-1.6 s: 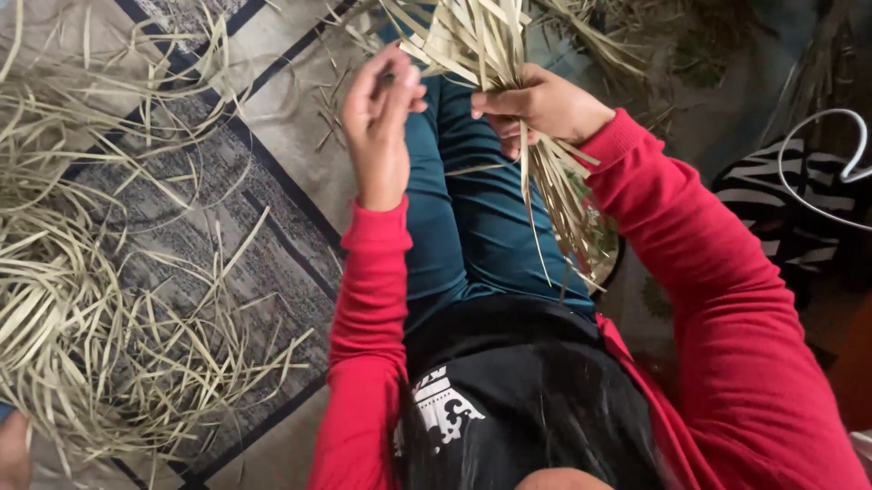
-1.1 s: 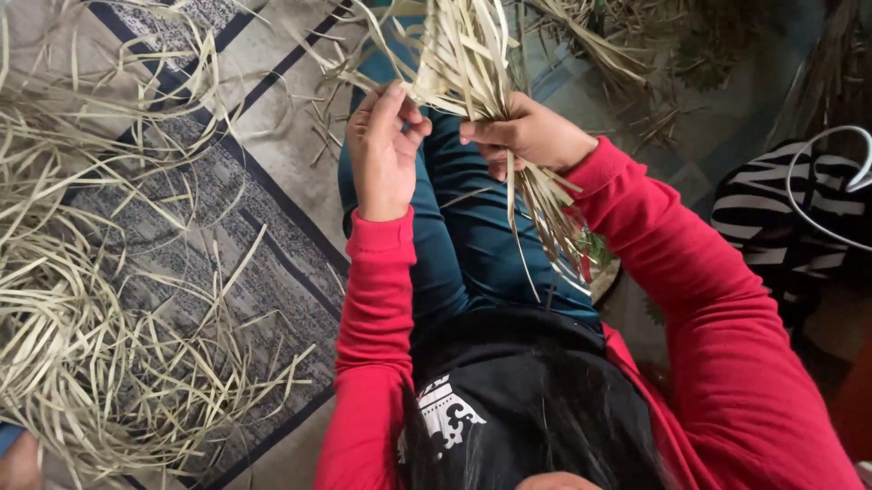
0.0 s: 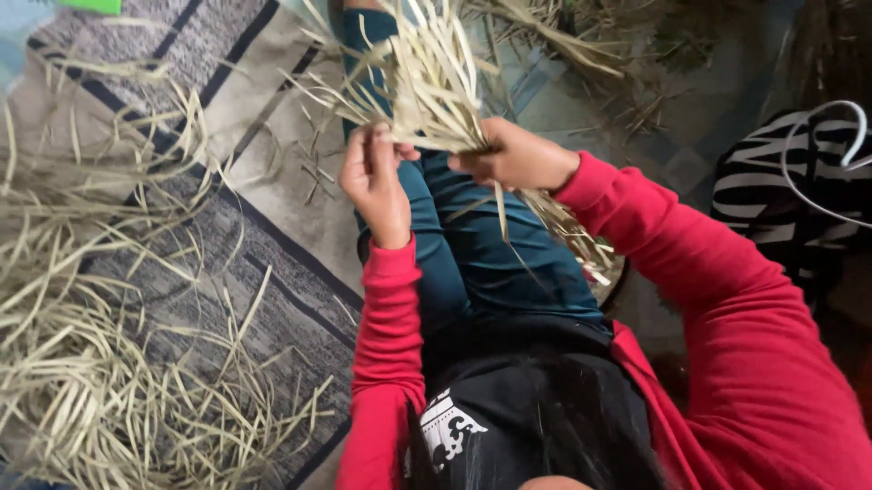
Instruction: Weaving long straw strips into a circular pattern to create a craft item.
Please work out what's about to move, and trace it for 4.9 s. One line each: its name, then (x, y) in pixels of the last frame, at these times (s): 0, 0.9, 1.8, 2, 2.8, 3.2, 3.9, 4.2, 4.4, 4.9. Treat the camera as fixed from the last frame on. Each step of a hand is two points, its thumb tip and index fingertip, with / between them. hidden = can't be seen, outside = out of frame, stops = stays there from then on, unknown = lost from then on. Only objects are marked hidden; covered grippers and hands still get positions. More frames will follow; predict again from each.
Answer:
partly woven straw piece: (433, 102) (431, 188) (482, 202) (474, 198) (486, 192) (468, 187) stops
bundle of straw strips: (559, 34) hidden hidden hidden hidden hidden hidden (581, 92) (574, 78) (552, 22)
left hand: (379, 132)/(391, 131) (360, 218)/(357, 198) (463, 203)/(444, 205) (458, 207)/(449, 201) (450, 204)/(448, 198) (452, 195)/(385, 168) (415, 193)/(372, 176) (434, 198)/(421, 177) (459, 190)/(464, 178) (436, 44)/outside
right hand: (453, 164)/(487, 178) (489, 221)/(494, 209) (581, 255)/(559, 217) (477, 168)/(468, 166) (470, 195)/(474, 187) (547, 84)/(558, 61) unknown

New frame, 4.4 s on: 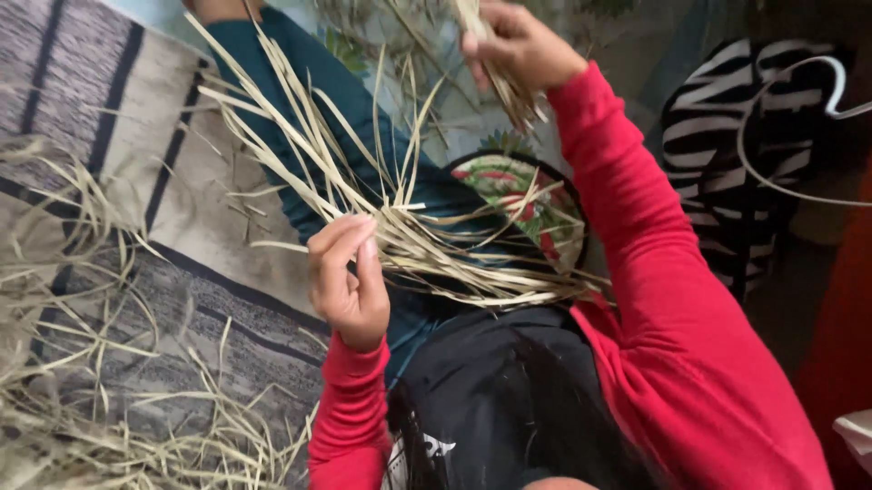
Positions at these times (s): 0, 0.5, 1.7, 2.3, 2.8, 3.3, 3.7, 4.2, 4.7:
bundle of straw strips: (488, 48) outside (427, 52) (441, 34) (524, 31) stops
single long straw strip: hidden hidden hidden (342, 57) (222, 100) (430, 78) (441, 119) (414, 195) (421, 167)
left hand: (369, 235)/(367, 226) (269, 93)/(220, 44) (290, 74)/(209, 59) (240, 68)/(223, 66) (153, 183)/(147, 192) (255, 216)/(243, 232) (328, 253)/(331, 260) (352, 318)/(360, 313) (381, 246)/(400, 255)
right hand: (470, 46)/(469, 49) (496, 58)/(501, 46) (487, 89)/(495, 76) (495, 72)/(514, 67) (393, 100)/(385, 19) (282, 202)/(287, 192) (327, 211)/(339, 218) (501, 67)/(483, 72) (477, 140)/(457, 116)

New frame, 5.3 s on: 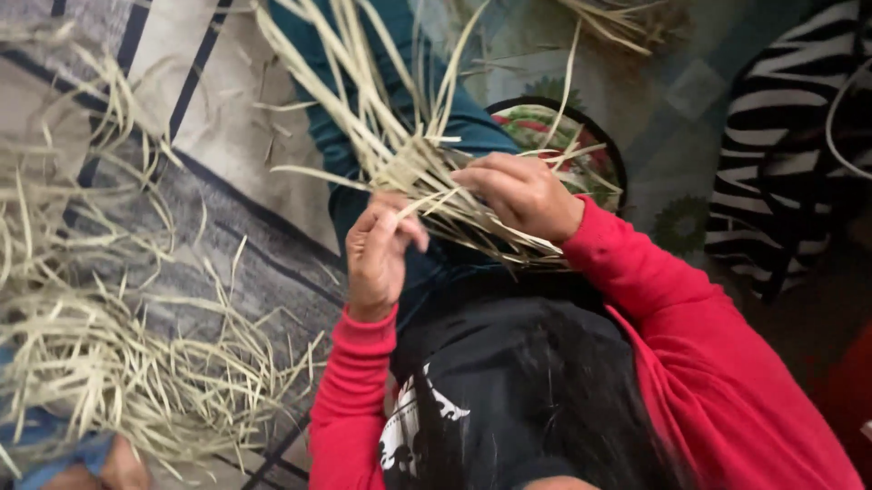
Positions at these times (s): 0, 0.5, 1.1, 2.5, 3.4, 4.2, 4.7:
single long straw strip: (456, 191) (269, 282) (446, 223) (451, 229) (450, 204) (453, 212) (486, 162)
left hand: (389, 213)/(406, 224) (66, 432)/(56, 437) (413, 210)/(424, 210) (398, 191)/(428, 180) (449, 209)/(447, 201) (412, 258)/(425, 259) (388, 251)/(399, 253)
right hand: (474, 188)/(454, 177) (560, 81)/(537, 66) (470, 212)/(463, 211) (469, 222)/(472, 217) (458, 210)/(455, 210) (473, 194)/(476, 196) (599, 79)/(595, 70)

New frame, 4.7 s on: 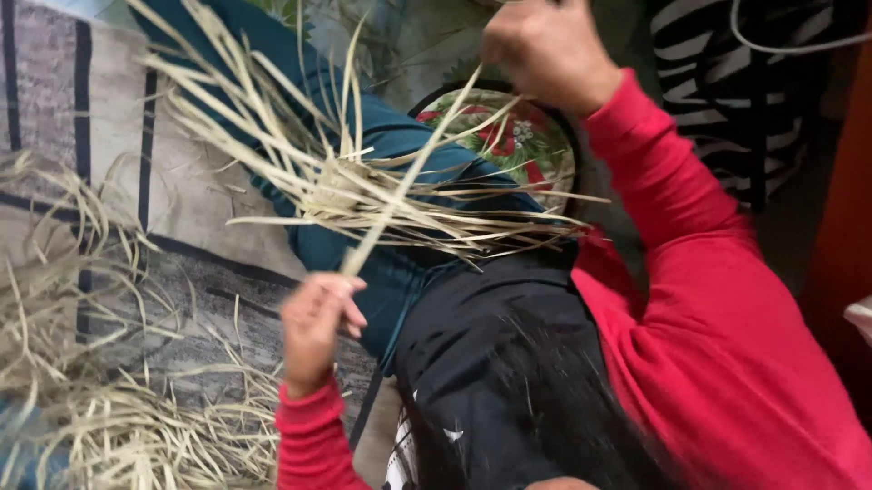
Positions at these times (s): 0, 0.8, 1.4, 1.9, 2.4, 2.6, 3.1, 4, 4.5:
single long straw strip: (411, 174) (225, 145) (281, 200) (89, 387) (281, 275) (276, 272) (255, 301) (324, 260) (321, 258)
left hand: (341, 288)/(352, 287) (123, 158)/(93, 145) (4, 312)/(29, 290) (128, 340)/(181, 303) (134, 249)/(144, 238) (79, 284)/(53, 288) (33, 390)/(61, 399) (318, 274)/(323, 284) (291, 295)/(287, 283)
right hand: (503, 54)/(495, 47) (276, 140)/(263, 142) (451, 98)/(442, 100) (438, 59)/(432, 52) (351, 269)/(320, 263) (367, 270)/(364, 287) (415, 245)/(380, 252) (340, 253)/(298, 225) (360, 228)/(359, 226)

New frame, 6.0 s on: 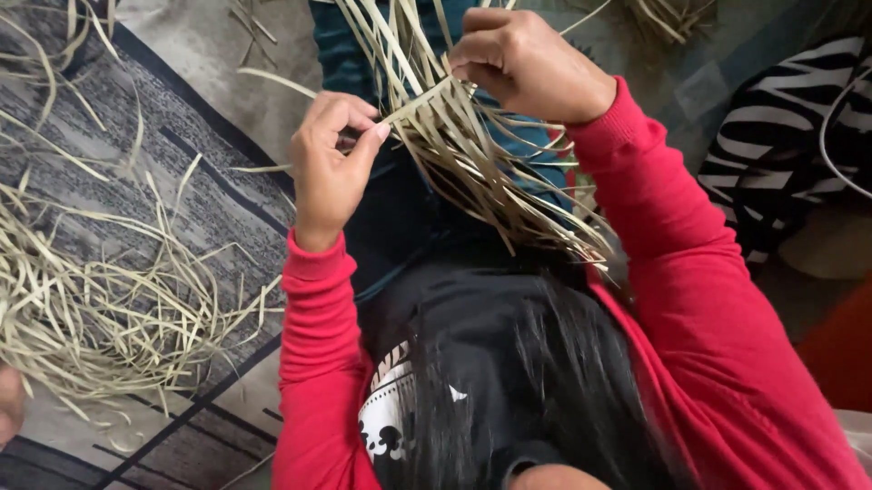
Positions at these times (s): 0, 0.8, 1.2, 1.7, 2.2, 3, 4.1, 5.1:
partly woven straw piece: (433, 116) (443, 120) (452, 115) (458, 106) (456, 109) (447, 111) (469, 108) (447, 113)
single long straw strip: (417, 102) (441, 98) (451, 99) (449, 95) hidden hidden hidden hidden
left hand: (384, 131)/(373, 137) (420, 122)/(413, 108) (428, 121)/(421, 118) (430, 119)/(424, 118) (437, 119)/(415, 140) (454, 125)/(430, 136) (436, 106)/(435, 109) (449, 122)/(448, 121)
right hand: (470, 68)/(459, 69) (474, 83)/(475, 83) (481, 86)/(480, 86) (484, 76)/(478, 55) (449, 143)/(463, 147) (443, 110)/(442, 88) (475, 125)/(491, 128) (448, 85)/(472, 86)

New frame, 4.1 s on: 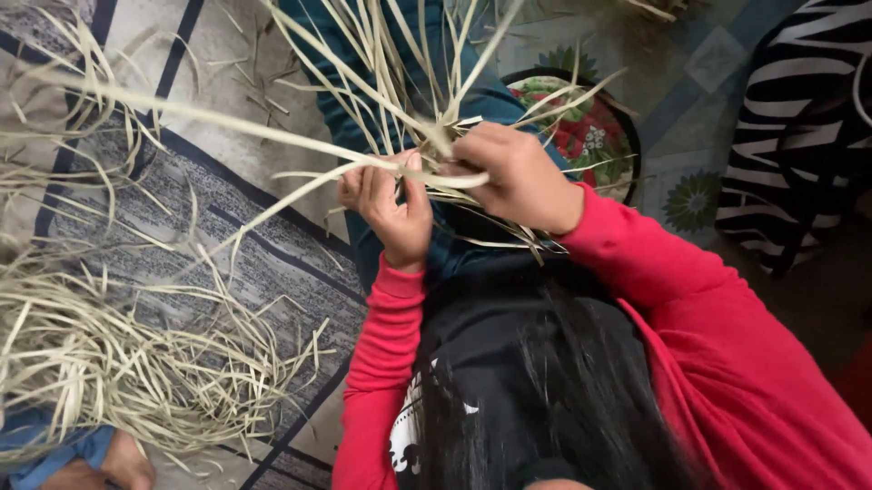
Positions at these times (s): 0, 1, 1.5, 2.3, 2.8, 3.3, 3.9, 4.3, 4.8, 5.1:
partly woven straw piece: (436, 157) (422, 161) (419, 159) (437, 154) (435, 154) (426, 161) (420, 169) (433, 159) (437, 159) (442, 158)
left hand: (418, 154)/(418, 156) (435, 163)/(436, 161) (428, 161)/(416, 150) (429, 149)/(424, 155) (428, 147)/(408, 146) (444, 147)/(429, 152) (432, 165)/(418, 143) (427, 154)/(420, 151) (422, 147)/(416, 149) (424, 146)/(418, 151)
right hand: (451, 166)/(465, 166) (425, 133)/(446, 130) (418, 144)/(422, 151) (457, 169)/(469, 159) (451, 167)/(453, 149) (421, 172)/(428, 171) (417, 145)/(429, 144) (429, 166)/(449, 171) (443, 165)/(462, 147) (436, 163)/(452, 157)

